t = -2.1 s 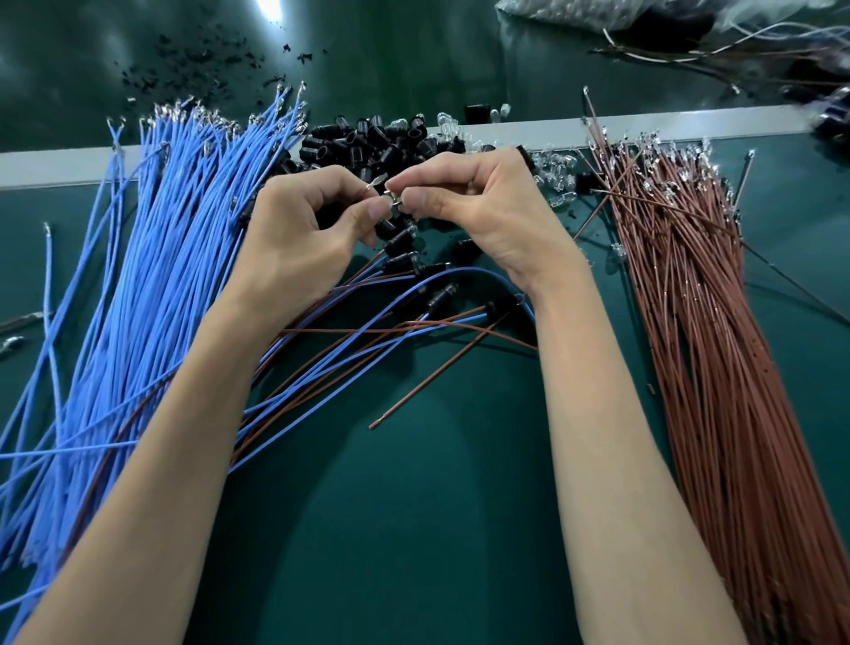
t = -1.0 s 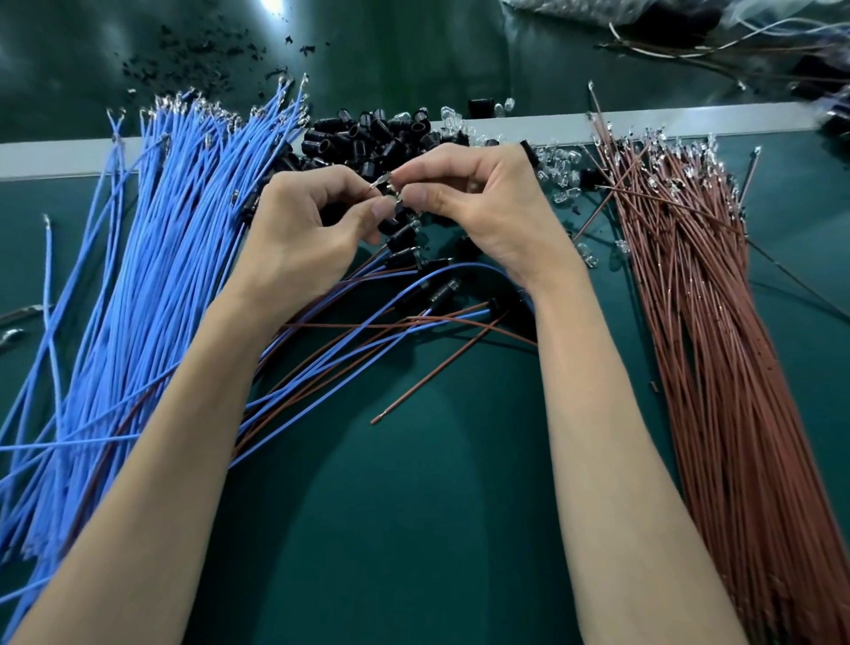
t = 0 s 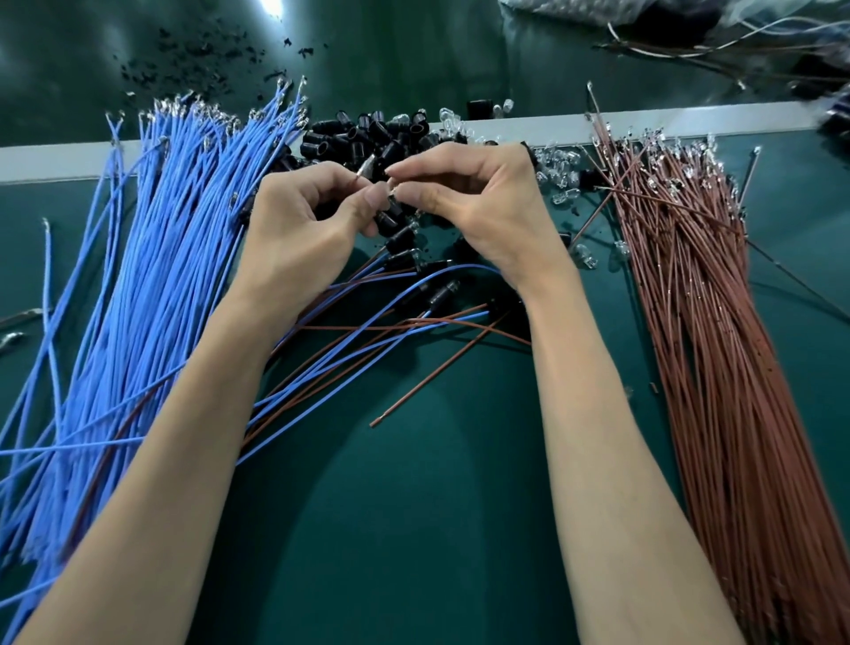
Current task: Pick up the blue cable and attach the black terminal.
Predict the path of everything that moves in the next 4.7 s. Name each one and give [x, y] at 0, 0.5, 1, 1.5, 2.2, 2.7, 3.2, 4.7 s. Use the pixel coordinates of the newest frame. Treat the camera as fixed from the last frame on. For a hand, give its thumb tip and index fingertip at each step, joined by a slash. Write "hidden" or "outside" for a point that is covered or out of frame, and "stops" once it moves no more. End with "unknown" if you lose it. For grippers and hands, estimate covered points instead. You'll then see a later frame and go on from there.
blue and brown cable pair: [319, 306] [323, 302] [324, 301] [327, 300] [319, 304] [310, 309] [275, 329] [272, 311]
black terminal housing: hidden hidden hidden hidden hidden [324, 243] [301, 249] [308, 257]
left hand: [386, 186]/[385, 211] [379, 177]/[381, 196] [379, 179]/[380, 198] [383, 174]/[387, 175] [362, 160]/[375, 176] [368, 169]/[377, 188] [366, 200]/[369, 227] [365, 189]/[367, 194]
right hand: [397, 197]/[392, 164] [391, 188]/[382, 150] [390, 190]/[383, 160] [398, 188]/[392, 154] [381, 178]/[390, 141] [382, 192]/[381, 144] [369, 211]/[367, 154] [372, 206]/[366, 162]

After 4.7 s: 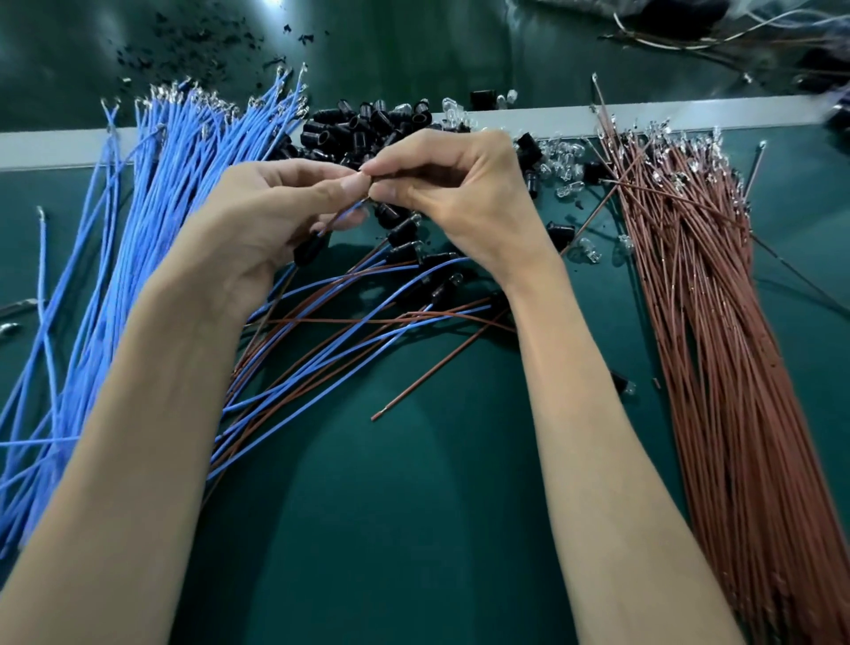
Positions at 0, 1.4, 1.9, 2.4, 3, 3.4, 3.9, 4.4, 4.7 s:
blue and brown cable pair: [272, 303] [293, 276] [293, 284] [261, 294] [282, 301] [288, 303] [282, 304] [276, 314] [269, 313]
black terminal housing: [309, 249] [365, 211] [370, 205] [374, 189] [396, 187] [399, 191] [411, 200] [414, 216] [411, 214]
left hand: [368, 179]/[370, 184] [381, 224]/[371, 235] [369, 212]/[369, 228] [366, 174]/[374, 227] [392, 179]/[394, 227] [400, 183]/[399, 234] [396, 204]/[395, 255] [387, 219]/[367, 270] [380, 217]/[364, 266]
right hand: [375, 197]/[368, 151] [434, 168]/[438, 129] [434, 176]/[438, 140] [441, 163]/[447, 131] [421, 180]/[422, 146] [410, 189]/[406, 154] [385, 222]/[386, 200] [394, 229]/[402, 212] [395, 228]/[397, 205]

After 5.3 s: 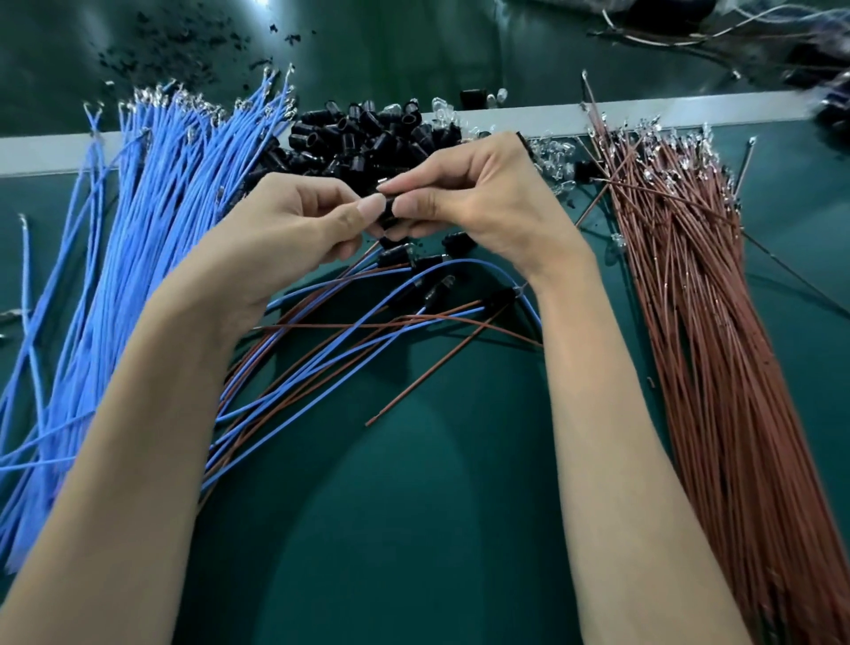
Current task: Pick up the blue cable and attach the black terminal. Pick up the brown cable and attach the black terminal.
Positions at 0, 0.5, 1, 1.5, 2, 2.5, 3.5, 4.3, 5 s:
blue and brown cable pair: [279, 303] [267, 313] [318, 282] stops
black terminal housing: [389, 210] [404, 264] [402, 257] stops
black terminal housing: hidden hidden hidden hidden [374, 191] [462, 193] [500, 209] [452, 190] [415, 184]
brown cable: [486, 323] [486, 323] [486, 323] [486, 323] [534, 282] [564, 190] [501, 174] [545, 86] [537, 78]
left hand: [387, 195]/[387, 232] [406, 260]/[387, 278] [405, 208]/[392, 193] [382, 210]/[365, 210] [379, 185]/[372, 187] [469, 206]/[478, 211] [504, 216]/[511, 221] [465, 201]/[470, 208] [433, 199]/[424, 183]
right hand: [395, 212]/[378, 173] [445, 197]/[447, 194] [502, 198]/[506, 165] [547, 183]/[579, 170] [577, 198]/[596, 179] [576, 82]/[586, 84] [479, 117]/[476, 138] [476, 115]/[478, 134] [423, 164]/[437, 159]

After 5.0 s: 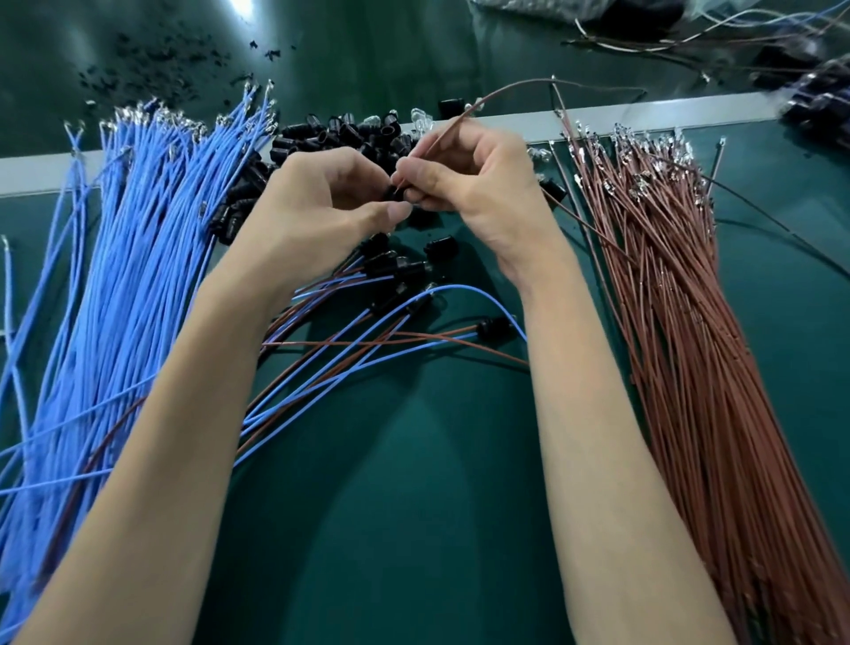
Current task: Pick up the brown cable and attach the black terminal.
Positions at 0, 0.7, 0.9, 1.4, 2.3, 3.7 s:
black terminal housing: [393, 194] [404, 193] [401, 189] [407, 186] [396, 188] [374, 182]
brown cable: [499, 92] [503, 106] [505, 106] [509, 101] [484, 104] [385, 170]
left hand: [412, 208]/[402, 193] [414, 200]/[406, 188] [413, 196]/[404, 188] [409, 189]/[419, 190] [404, 189]/[411, 194] [385, 180]/[387, 187]
right hand: [401, 174]/[414, 169] [392, 178]/[410, 177] [399, 174]/[413, 179] [405, 167]/[417, 171] [420, 134]/[418, 163] [447, 106]/[437, 128]

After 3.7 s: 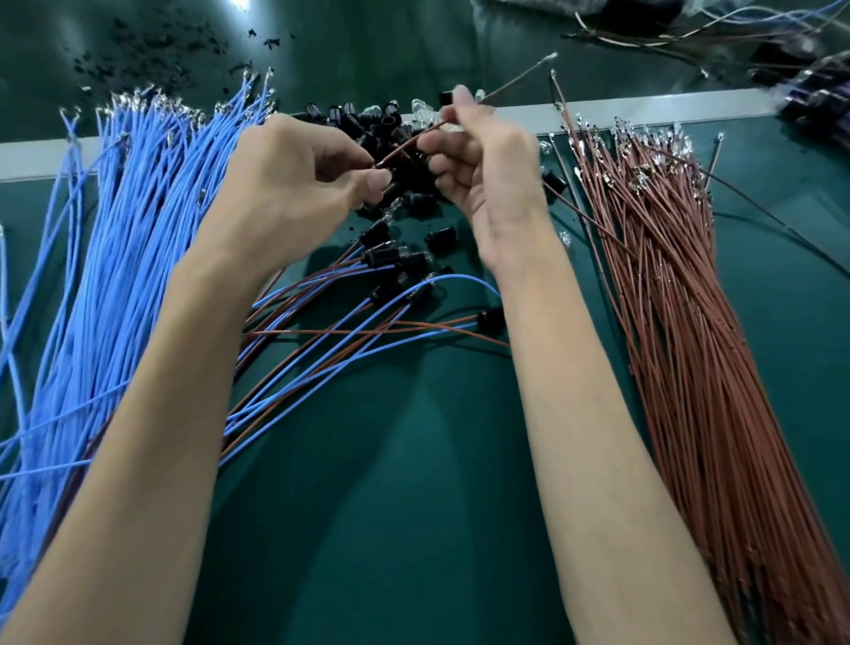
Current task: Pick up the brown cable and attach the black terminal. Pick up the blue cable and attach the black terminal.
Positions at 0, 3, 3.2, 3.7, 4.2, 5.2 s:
black terminal housing: [376, 170] [365, 178] [281, 124] [352, 149] [341, 148] [359, 174]
brown cable: [388, 157] hidden [275, 159] [326, 175] [317, 178] [261, 285]
blue cable: hidden [392, 163] [428, 166] [486, 66] [448, 96] [507, 97]
left hand: [387, 169]/[389, 176] [366, 165]/[373, 174] [273, 91]/[306, 121] [356, 141]/[366, 144] [337, 130]/[345, 135] [373, 176]/[364, 168]
right hand: [449, 95]/[439, 117] [421, 170]/[436, 129] [470, 172]/[494, 148] [412, 105]/[480, 114] [392, 126]/[388, 133] [362, 151]/[369, 157]

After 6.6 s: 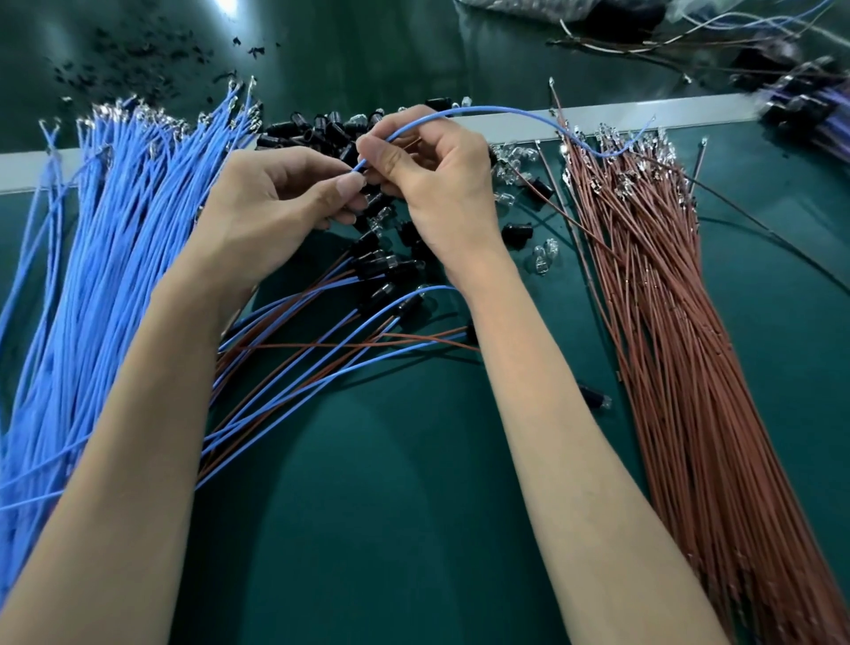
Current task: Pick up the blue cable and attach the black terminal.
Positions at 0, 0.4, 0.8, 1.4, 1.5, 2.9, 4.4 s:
black terminal housing: [356, 178] [350, 190] [347, 178] [330, 167] [335, 168] [371, 180] [363, 196]
brown cable: [246, 303] [278, 255] [309, 208] [354, 140] [360, 142] [265, 286] [283, 258]
blue cable: [502, 109] [503, 112] [507, 114] [544, 96] [519, 106] [505, 122] [511, 168]
left hand: [360, 177]/[367, 179] [377, 202]/[360, 181] [365, 193]/[355, 168] [316, 158]/[337, 159] [325, 162]/[345, 166] [362, 177]/[379, 181] [359, 195]/[372, 196]
right hand: [362, 156]/[373, 155] [354, 166]/[366, 170] [372, 142]/[375, 149] [433, 105]/[435, 107] [396, 133]/[401, 130] [369, 149]/[377, 165] [408, 121]/[429, 152]

